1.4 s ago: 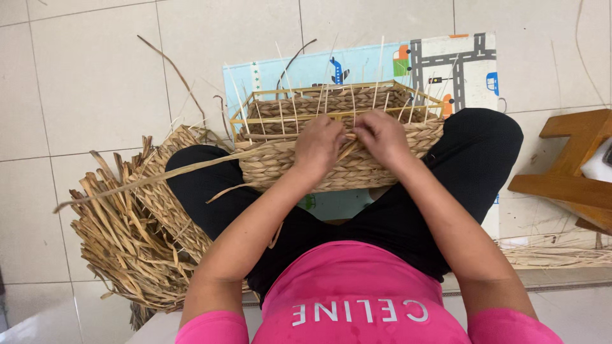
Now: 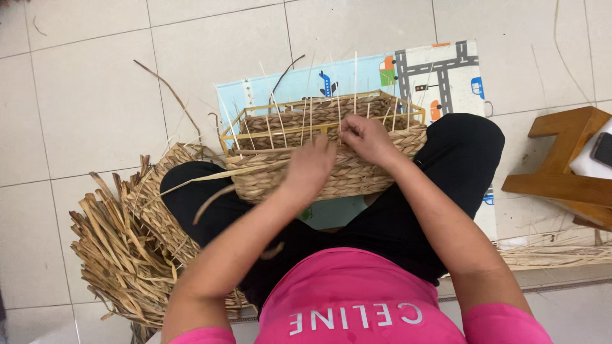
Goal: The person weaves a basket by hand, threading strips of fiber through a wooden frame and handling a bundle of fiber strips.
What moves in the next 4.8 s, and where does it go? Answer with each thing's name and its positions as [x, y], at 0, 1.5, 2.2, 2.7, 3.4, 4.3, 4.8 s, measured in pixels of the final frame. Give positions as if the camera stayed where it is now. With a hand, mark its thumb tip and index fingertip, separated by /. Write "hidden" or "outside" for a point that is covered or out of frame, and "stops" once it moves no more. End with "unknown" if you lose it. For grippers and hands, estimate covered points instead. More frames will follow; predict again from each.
tan fiber weaving strands: [268, 166] [320, 111] [325, 134] [322, 157] [302, 171] [304, 162] [307, 161]
left hand: [318, 166]/[322, 153] [325, 135]/[323, 132] [314, 134]/[317, 135] [328, 141]/[317, 145] [303, 172]/[311, 164] [282, 161]/[279, 162] [288, 153]/[286, 158]
right hand: [341, 134]/[345, 133] [330, 141]/[334, 144] [318, 148]/[330, 142] [333, 157]/[329, 140] [319, 155]/[324, 159] [336, 147]/[331, 134] [343, 145]/[339, 134]

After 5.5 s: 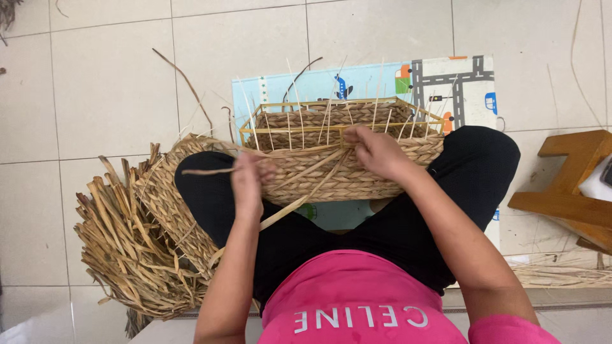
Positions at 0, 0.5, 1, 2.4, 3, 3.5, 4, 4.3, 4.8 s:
tan fiber weaving strands: [306, 173] [310, 149] [289, 130] [256, 159] [271, 162] [283, 153] [257, 153] [250, 152] [290, 126]
left hand: [251, 152]/[267, 155] [284, 151]/[285, 149] [316, 158]/[321, 152] [302, 154]/[308, 146] [328, 162]/[330, 157] [324, 171]/[318, 162] [303, 145]/[309, 138] [302, 139]/[301, 139] [294, 149]/[297, 138]
right hand: [357, 146]/[345, 128] [348, 147]/[346, 138] [333, 148]/[339, 145] [336, 135]/[336, 136] [335, 137]/[336, 140] [336, 137]/[337, 140] [334, 136]/[338, 140] [320, 150]/[322, 145] [324, 143]/[329, 141]

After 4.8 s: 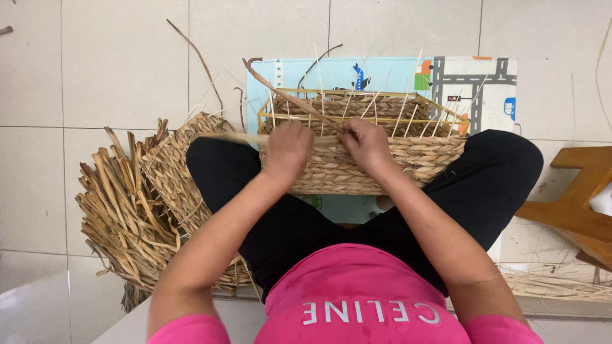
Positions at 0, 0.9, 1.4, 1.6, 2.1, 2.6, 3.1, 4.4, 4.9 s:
tan fiber weaving strands: [308, 117] [317, 151] [297, 167] [292, 165] [294, 165] [300, 163] [300, 163] [302, 177] [309, 172]
long brownish fiber strip: hidden hidden hidden hidden hidden [194, 192] [298, 106] [257, 113] [244, 137]
left hand: [311, 140]/[315, 129] [315, 140]/[317, 134] [242, 160]/[239, 165] [145, 181]/[147, 184] [226, 205]/[220, 208] [174, 179]/[181, 179] [274, 159]/[277, 153] [292, 146]/[285, 139] [311, 136]/[316, 125]
right hand: [340, 136]/[345, 135] [337, 140]/[339, 142] [338, 125]/[338, 125] [339, 124]/[338, 121] [343, 123]/[345, 121] [355, 111]/[360, 109] [319, 125]/[323, 80] [319, 152]/[322, 135] [381, 125]/[398, 104]

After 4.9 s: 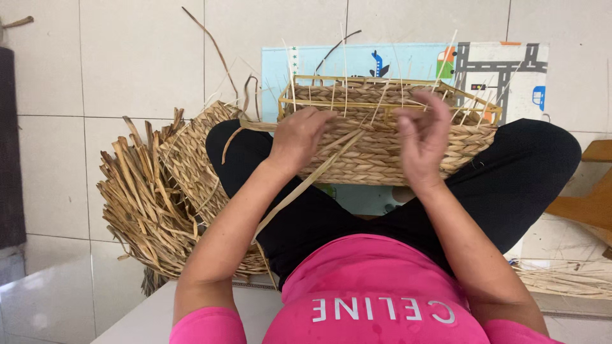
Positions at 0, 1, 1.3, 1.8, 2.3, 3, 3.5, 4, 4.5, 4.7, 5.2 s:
tan fiber weaving strands: [325, 163] [291, 132] [287, 132] [273, 134] [286, 120] [269, 128] [300, 133] [325, 128] [287, 115] [274, 134] [274, 136]
long brownish fiber strip: [260, 126] [272, 126] [261, 120] [265, 129] [260, 129] [250, 121] [264, 139] [322, 126] [290, 81] [298, 116] [292, 116]
left hand: [328, 126]/[334, 115] [357, 133]/[353, 127] [350, 143]/[347, 133] [325, 129]/[327, 125] [338, 127]/[339, 122] [327, 126]/[323, 120] [337, 160]/[321, 155] [302, 125]/[308, 123] [332, 140]/[333, 137] [323, 121]/[327, 109] [330, 135]/[327, 140]
right hand: [403, 115]/[423, 93] [364, 144]/[365, 143] [363, 118]/[364, 121] [361, 120]/[364, 125] [346, 125]/[356, 126] [340, 134]/[339, 135] [344, 123]/[343, 121] [350, 118]/[352, 126] [336, 121]/[342, 124] [338, 130]/[343, 131] [339, 128]/[340, 130]

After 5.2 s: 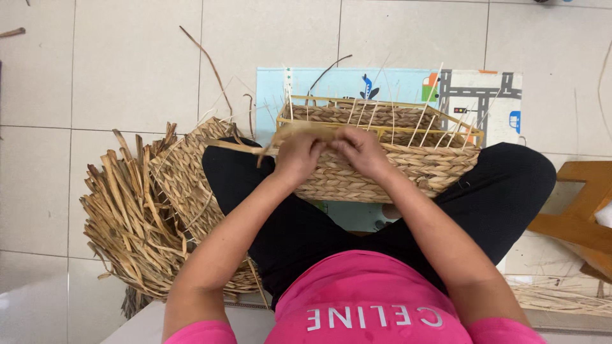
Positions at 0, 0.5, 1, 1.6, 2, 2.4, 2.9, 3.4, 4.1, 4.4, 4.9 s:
tan fiber weaving strands: [270, 149] [257, 162] [250, 160] [279, 150] [284, 125] [282, 163] [296, 169] [283, 151] [282, 140] [271, 118] [264, 136]
long brownish fiber strip: [287, 130] [249, 141] [244, 163] [270, 152] hidden hidden hidden hidden hidden hidden hidden
left hand: [324, 148]/[321, 154] [309, 146]/[309, 143] [298, 146]/[301, 140] [253, 157]/[249, 148] [293, 166]/[293, 163] [311, 150]/[308, 148] [296, 147]/[299, 145] [303, 165]/[297, 172] [256, 139]/[257, 133] [288, 145]/[288, 143] [289, 149]/[292, 147]
right hand: [332, 142]/[333, 144] [328, 139]/[325, 138] [325, 136]/[326, 135] [312, 147]/[313, 148] [310, 143]/[318, 143] [318, 147]/[320, 149] [312, 142]/[310, 138] [310, 136]/[313, 138] [295, 148]/[298, 150] [300, 144]/[304, 146] [292, 140]/[297, 148]

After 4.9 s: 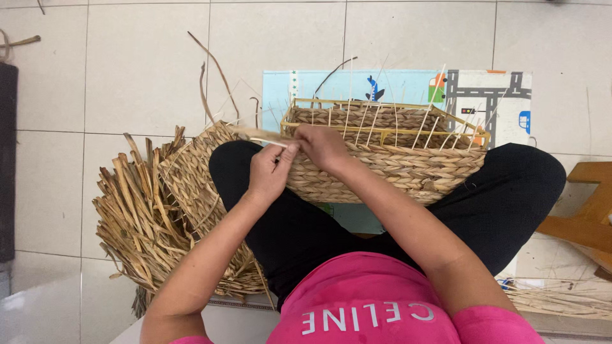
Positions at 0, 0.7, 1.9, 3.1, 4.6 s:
tan fiber weaving strands: [268, 138] [286, 159] [247, 188] [247, 188] [267, 144]
left hand: [293, 150]/[295, 147] [274, 150]/[267, 113] [298, 161]/[289, 123] [292, 148]/[287, 126] [241, 124]/[240, 121]
right hand: [296, 141]/[301, 148] [307, 135]/[311, 134] [315, 152]/[316, 150] [326, 136]/[327, 148] [293, 141]/[298, 142]

